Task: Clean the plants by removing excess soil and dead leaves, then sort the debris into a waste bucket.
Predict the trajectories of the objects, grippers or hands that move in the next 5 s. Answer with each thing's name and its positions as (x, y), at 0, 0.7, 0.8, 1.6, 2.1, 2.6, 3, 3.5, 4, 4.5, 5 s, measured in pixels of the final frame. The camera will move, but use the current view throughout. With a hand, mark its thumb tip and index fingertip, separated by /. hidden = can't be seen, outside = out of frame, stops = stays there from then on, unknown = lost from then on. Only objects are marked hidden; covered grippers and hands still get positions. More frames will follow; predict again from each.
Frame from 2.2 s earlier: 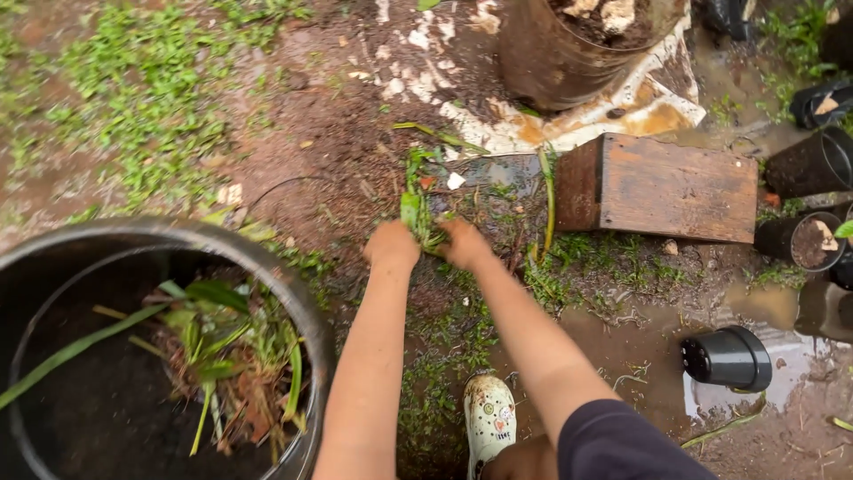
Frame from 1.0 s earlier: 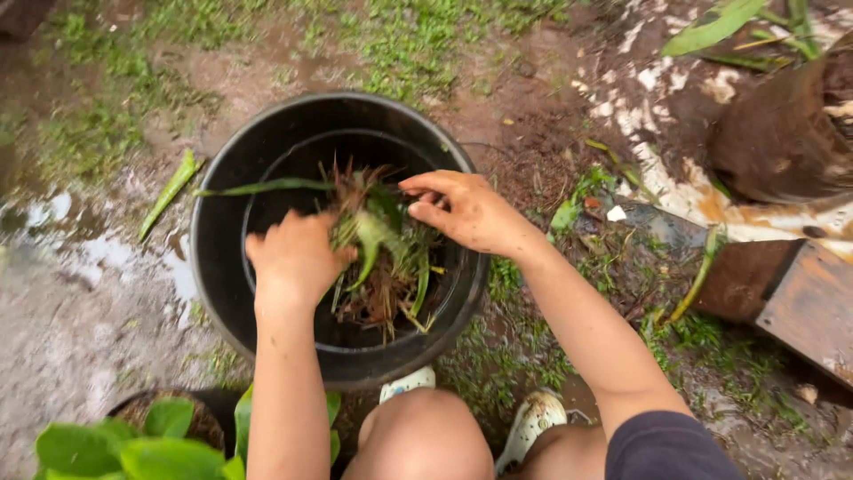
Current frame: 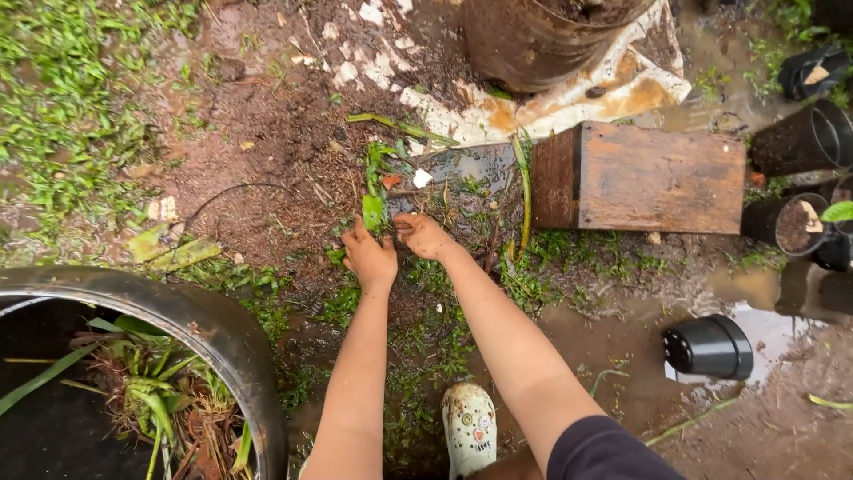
broad green leaf cutting: (373, 212) (385, 248) (377, 251) (381, 177) (154, 362) (147, 424) (294, 252) (654, 206) (653, 213) stops
thin brown root strand: hidden hidden hidden hidden hidden hidden hidden hidden (449, 219) (447, 235) (419, 255)
left hand: (384, 241)/(356, 219) (387, 224)/(376, 223) (385, 226)/(373, 222) (335, 203)/(346, 193) (60, 358)/(105, 386) outside (197, 369)/(178, 342) (393, 256)/(379, 233) (419, 278)/(414, 246) (403, 255)/(392, 236) (418, 239)/(423, 239)
right hand: (396, 231)/(392, 222) (380, 241)/(388, 231) (379, 238)/(386, 238) (369, 186)/(369, 175) (171, 399)/(150, 362) (146, 455)/(118, 435) (330, 262)/(332, 228) (602, 234)/(612, 224) (453, 246)/(463, 217) (467, 240)/(464, 234) (413, 265)/(423, 244)

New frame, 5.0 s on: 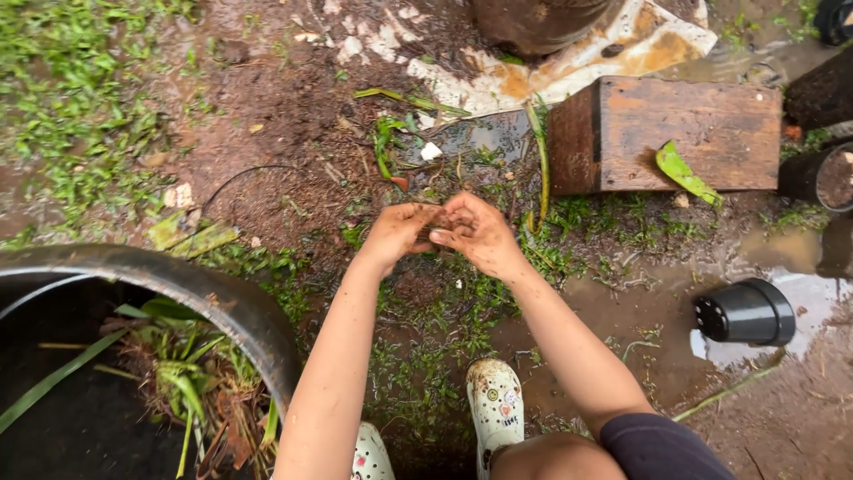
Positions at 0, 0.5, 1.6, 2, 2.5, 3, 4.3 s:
large black plastic bucket: (113, 380) (113, 380) (113, 380) (113, 380) (74, 412) (79, 36) outside
thin brown root strand: (437, 227) (462, 211) (20, 366) hidden hidden hidden hidden
left hand: (436, 209)/(441, 211) (454, 216)/(470, 200) (74, 474)/(63, 428) (131, 440)/(123, 430) (106, 412)/(65, 378) (131, 252)/(100, 207) (163, 273)/(136, 249)
right hand: (431, 238)/(440, 215) (473, 226)/(482, 211) (450, 215)/(445, 205) (322, 293)/(329, 275) (159, 385)/(179, 331) (209, 105)/(251, 83) (179, 269)/(175, 243)

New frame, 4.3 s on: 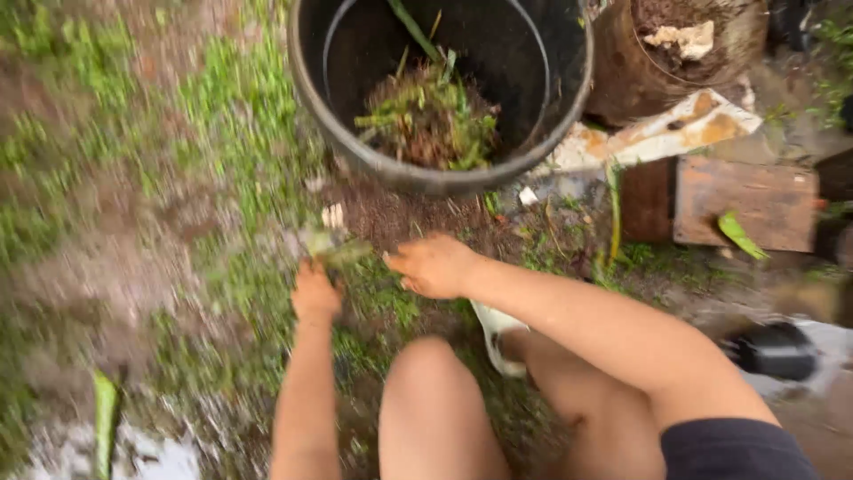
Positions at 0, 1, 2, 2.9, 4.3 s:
flat yellowed leaf piece: (346, 253) (344, 257) (394, 214) (460, 78) (460, 78)
short yellow-green leaf piece: (319, 244) (336, 250) (455, 128) stops
left hand: (341, 283)/(320, 263) (317, 247)/(317, 254) (277, 213)/(269, 215) (363, 261)/(365, 273) (506, 100)/(498, 92)
right hand: (407, 284)/(397, 265) (375, 265)/(361, 256) (431, 189)/(405, 191) (473, 114)/(488, 66) (571, 164)/(572, 153)

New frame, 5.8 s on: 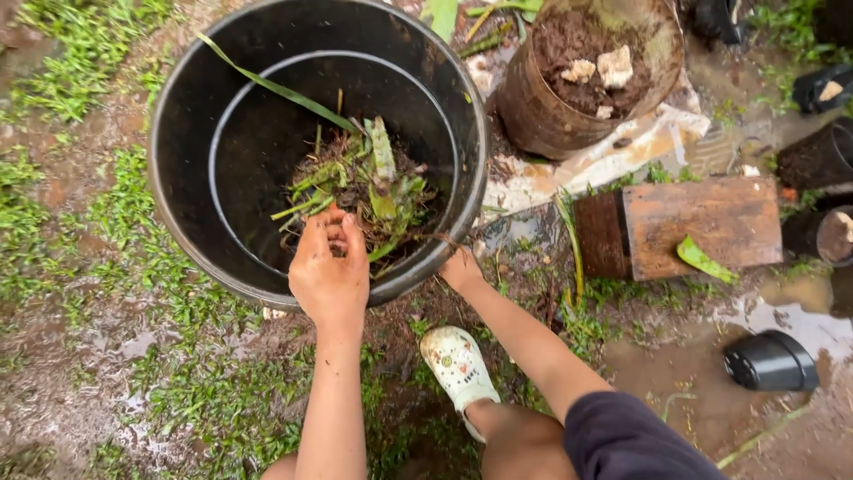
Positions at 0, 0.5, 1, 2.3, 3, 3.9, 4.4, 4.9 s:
leafy green sprig: hidden (558, 220) (343, 167) hidden hidden hidden hidden hidden
left hand: (342, 217)/(342, 220) (349, 211)/(350, 216) (347, 211)/(347, 213) (349, 204)/(349, 205) (349, 206)/(350, 207) (357, 224)/(370, 197) (370, 212)/(364, 204) (361, 209)/(358, 201)
right hand: (447, 268)/(450, 269) (554, 212)/(571, 184) (488, 197)/(494, 194) (413, 284)/(416, 288) (450, 291)/(445, 299) (473, 226)/(478, 210) (466, 230)/(464, 216) (471, 248)/(477, 250)

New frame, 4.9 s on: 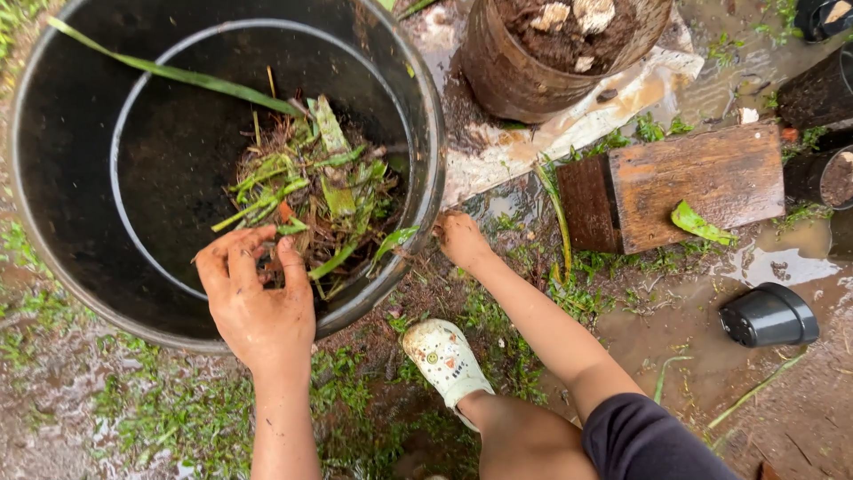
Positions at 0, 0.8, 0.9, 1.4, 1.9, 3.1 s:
large black plastic bucket: (227, 153) (174, 157) (169, 163) (168, 164) (144, 174) (203, 165)
long wilted yellow-green stalk: hidden hidden (419, 195) (410, 192) (378, 232) (120, 180)
left hand: (277, 243)/(271, 235) (222, 314)/(187, 301) (204, 311)/(174, 296) (165, 271)/(115, 254) (172, 256)/(120, 244) (294, 257)/(274, 243)
right hand: (444, 240)/(450, 241) (496, 246)/(482, 241) (554, 236)/(547, 227) (410, 208)/(406, 181) (422, 236)/(407, 238) (323, 162)/(315, 65)

